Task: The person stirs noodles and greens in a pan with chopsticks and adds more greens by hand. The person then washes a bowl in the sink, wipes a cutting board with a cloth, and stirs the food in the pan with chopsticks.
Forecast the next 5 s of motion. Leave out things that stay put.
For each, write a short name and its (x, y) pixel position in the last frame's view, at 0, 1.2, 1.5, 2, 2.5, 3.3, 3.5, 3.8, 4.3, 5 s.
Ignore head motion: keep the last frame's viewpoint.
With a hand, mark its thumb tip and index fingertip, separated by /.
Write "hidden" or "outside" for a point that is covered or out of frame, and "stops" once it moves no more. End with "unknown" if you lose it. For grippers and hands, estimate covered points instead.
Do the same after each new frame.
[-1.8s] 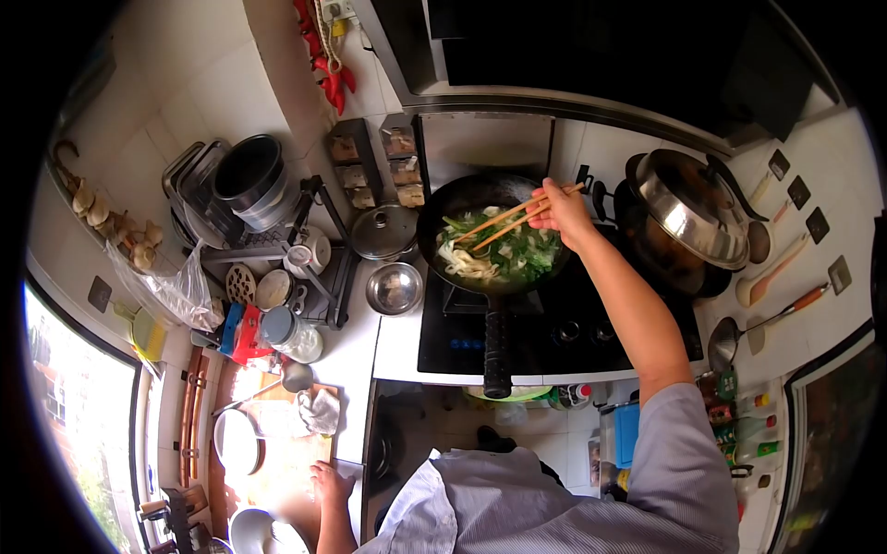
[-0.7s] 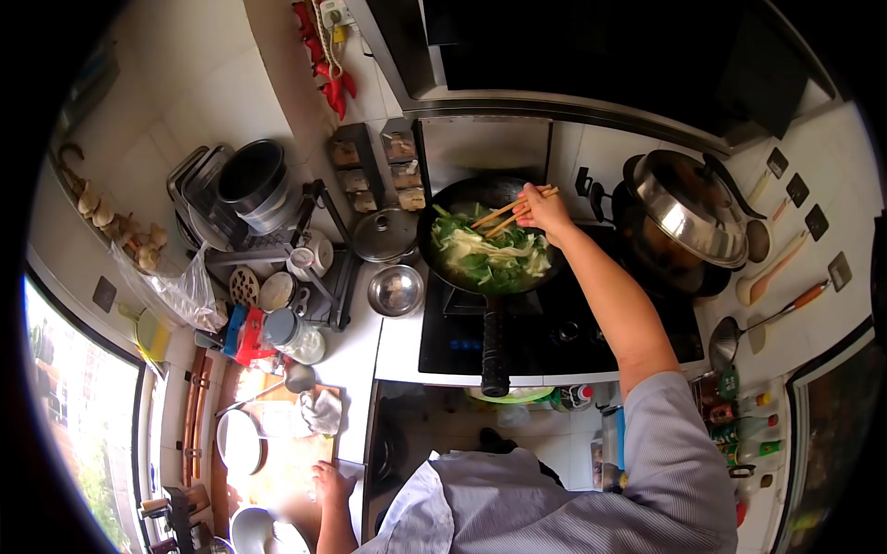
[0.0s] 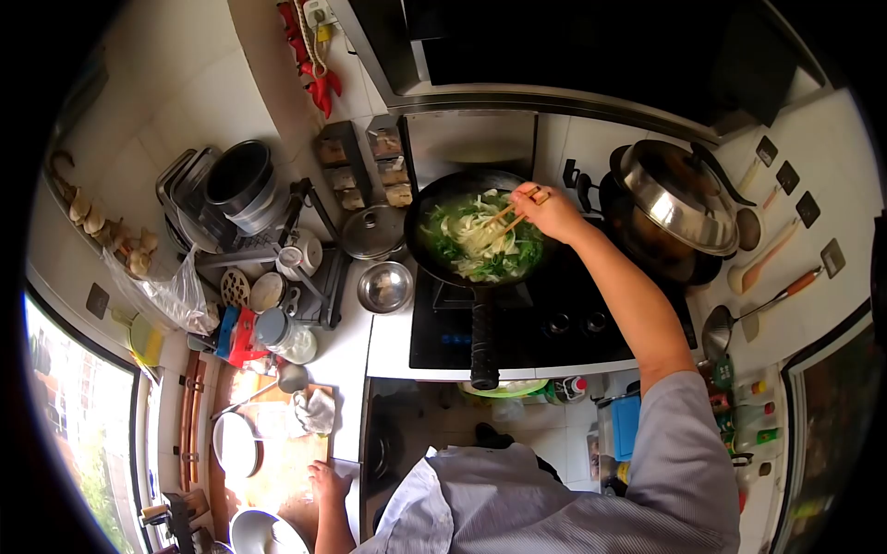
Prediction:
wooden chopsticks: (510, 212) (507, 218) (541, 193) (516, 218) (506, 219) (513, 219) (515, 195) (514, 188) (485, 220) (515, 197)
right hand: (516, 197)/(515, 200) (515, 202)/(515, 207) (562, 162)/(558, 176) (535, 186)/(528, 201) (510, 200)/(509, 206) (521, 189)/(517, 203) (537, 161)/(530, 177) (528, 169)/(530, 175) (494, 182)/(493, 198) (523, 179)/(524, 183)

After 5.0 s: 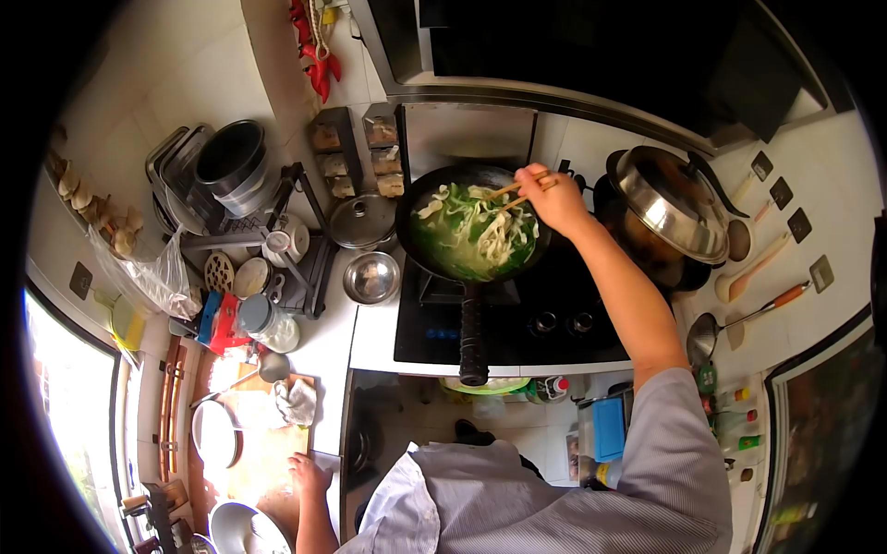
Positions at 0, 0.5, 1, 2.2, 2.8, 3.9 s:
wooden chopsticks: (516, 193) (510, 219) (504, 208) (498, 193) (225, 471) (258, 487)
noodles and greens: (477, 230) (467, 233) (478, 234) (432, 258) (432, 258) hidden
left hand: (331, 471)/(294, 455) (331, 471)/(293, 454) (332, 471)/(294, 454) (321, 469)/(295, 455) outside/(310, 546) outside
right hand: (523, 175)/(522, 179) (534, 179)/(527, 196) (519, 181)/(516, 194) (512, 150)/(516, 165) (224, 497)/(220, 492) outside

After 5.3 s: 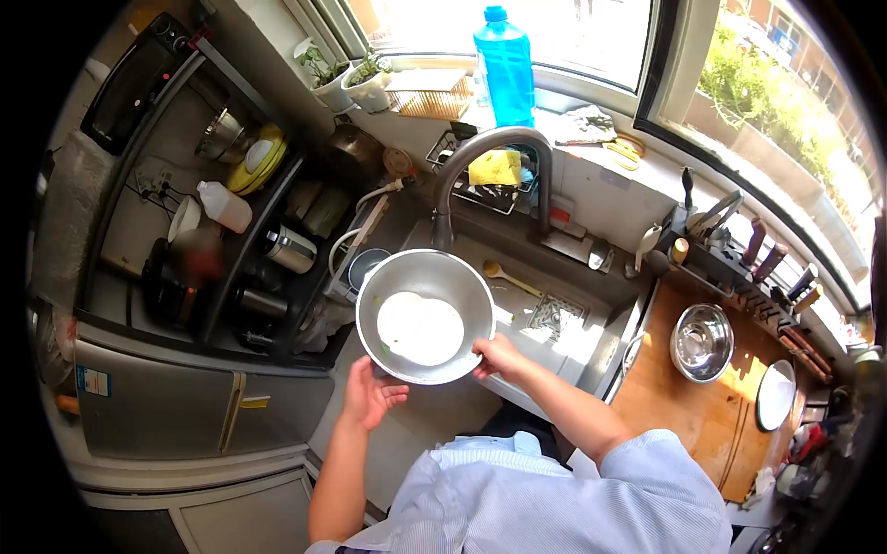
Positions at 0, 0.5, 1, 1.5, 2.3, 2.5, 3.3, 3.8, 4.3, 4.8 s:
large metal bowl: (425, 316) (412, 317) (435, 316) (495, 323) (527, 323) (536, 315) (516, 295) (550, 298) (507, 299) (475, 319)
dark curved faucet spout: (464, 155) (464, 155) (468, 181) (512, 200) stops
left hand: (370, 358)/(392, 356) (397, 367)/(404, 366) (411, 363)/(418, 361) (458, 358)/(465, 358) (482, 360)/(490, 361) (497, 354)/(505, 358) (466, 324)/(460, 316) (479, 333)/(474, 327) (449, 305)/(449, 311) (445, 298)/(438, 283)
right hand: (475, 347)/(472, 355) (465, 308)/(470, 318) (441, 249)/(456, 235) (581, 253)/(607, 244) (587, 275)/(595, 270) (581, 326)/(602, 306) (568, 312)/(572, 295) (590, 310)/(590, 280) (538, 332)/(535, 334) (499, 354)/(490, 360)

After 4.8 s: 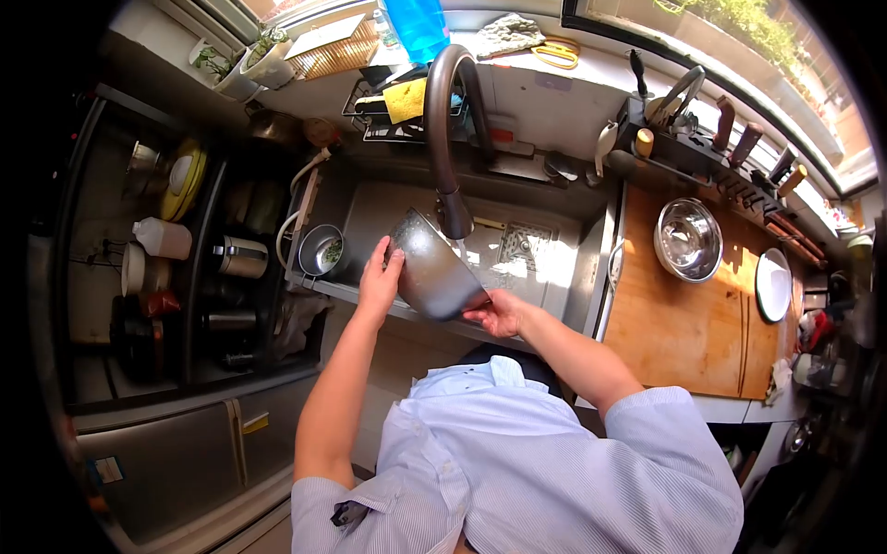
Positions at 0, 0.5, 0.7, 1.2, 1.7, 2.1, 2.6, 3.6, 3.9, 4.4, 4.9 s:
large metal bowl: (437, 267) (392, 248) (417, 254) (477, 252) (497, 249) (501, 246) (467, 257) (383, 233) (448, 255) (482, 259) (481, 263)
left hand: (397, 253)/(387, 240) (369, 232)/(352, 212) (352, 249)/(355, 258) (447, 297)/(449, 295) (481, 288)/(479, 277) (459, 279)/(457, 272) (419, 280)/(423, 273) (352, 270)/(337, 252) (416, 299)/(424, 298) (443, 301)/(451, 300) (442, 305)/(451, 304)
right hand: (474, 299)/(465, 308) (418, 299)/(411, 307) (459, 288)/(453, 292) (538, 272)/(548, 253) (559, 270)/(572, 240) (568, 263)/(571, 231) (524, 253)/(522, 247) (550, 189)/(552, 163) (546, 175)/(553, 160) (533, 171)/(535, 156) (514, 53)/(509, 40)

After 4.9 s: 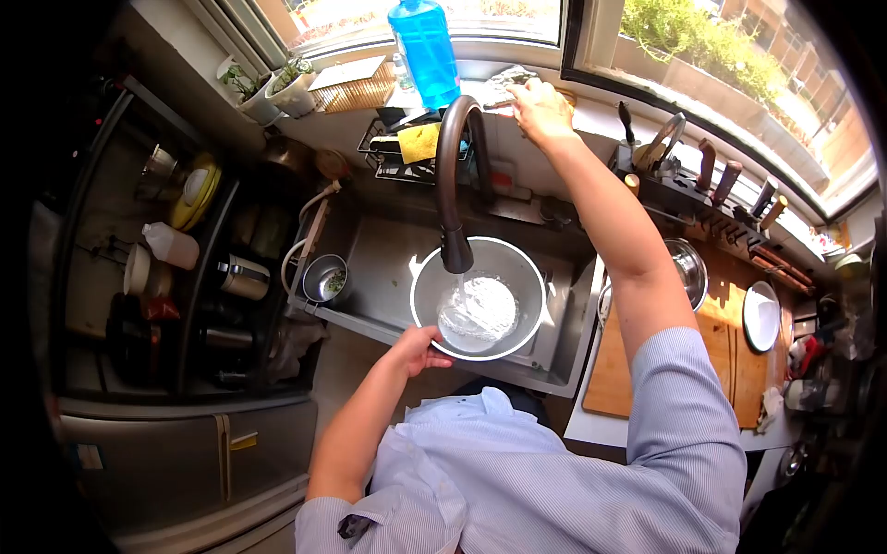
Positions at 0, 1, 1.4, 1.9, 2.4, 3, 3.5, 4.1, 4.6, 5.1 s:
large metal bowl: (478, 298) (484, 301) (485, 298) (485, 302) (477, 281) (501, 296) (488, 286) (470, 276) (452, 283) (376, 246)
gray dishcloth: (509, 83) (483, 306) (449, 302) (480, 268) (461, 323) (498, 268) (454, 317) (522, 227) (520, 252) (518, 276)
left hand: (440, 335)/(448, 335) (453, 337)/(458, 335) (450, 340)/(455, 335) (447, 338)/(451, 334) (449, 322)/(442, 306) (464, 336)/(469, 334) (460, 332)/(468, 326) (442, 316)/(435, 300) (417, 320)/(388, 302) (343, 290)/(318, 257)
right hand: (516, 104)/(513, 91) (489, 301)/(497, 291) (439, 316)/(437, 311) (497, 272)/(496, 268) (467, 330)/(475, 325) (499, 275)/(499, 266) (459, 328)/(460, 329) (520, 228)/(530, 215) (534, 204)/(548, 209) (539, 214)/(557, 207)

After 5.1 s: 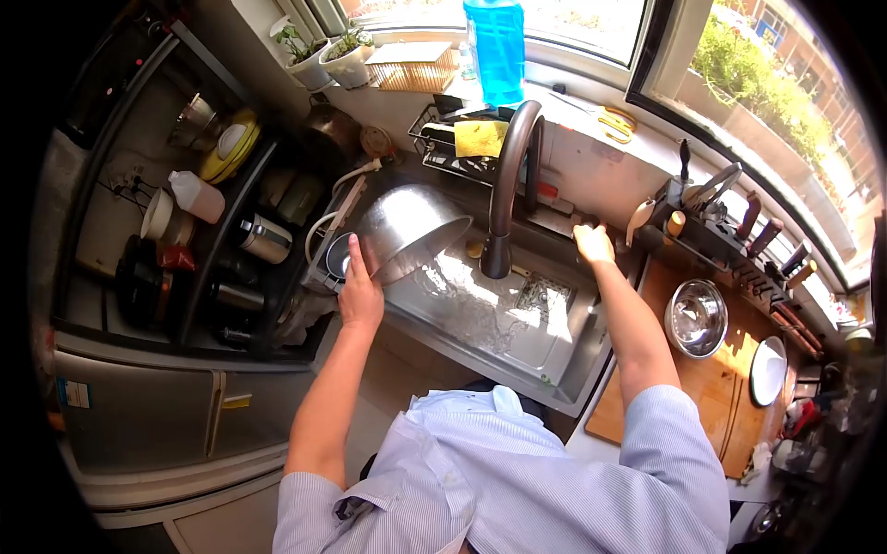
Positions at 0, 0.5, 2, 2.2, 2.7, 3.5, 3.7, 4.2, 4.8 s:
large metal bowl: (409, 233) (409, 239) (426, 254) stops
gray dishcloth: (547, 289) (540, 311) hidden (563, 243) (543, 103) (571, 100) (571, 100) (571, 100) hidden
left hand: (373, 274)/(353, 236) (371, 281)/(361, 261) (363, 392)/(366, 392) (375, 380)/(377, 380) (367, 377)/(371, 377) (386, 383)/(386, 385) (411, 383)/(410, 384) (430, 412)/(427, 412) (520, 468)/(515, 465)
right hand: (578, 230)/(597, 226) (540, 293)/(538, 285) (499, 288)/(501, 284) (568, 259)/(568, 247) (572, 114)/(574, 104) (654, 430)/(656, 428) (630, 504)/(635, 502) (688, 503)/(695, 503) (743, 481)/(743, 481)

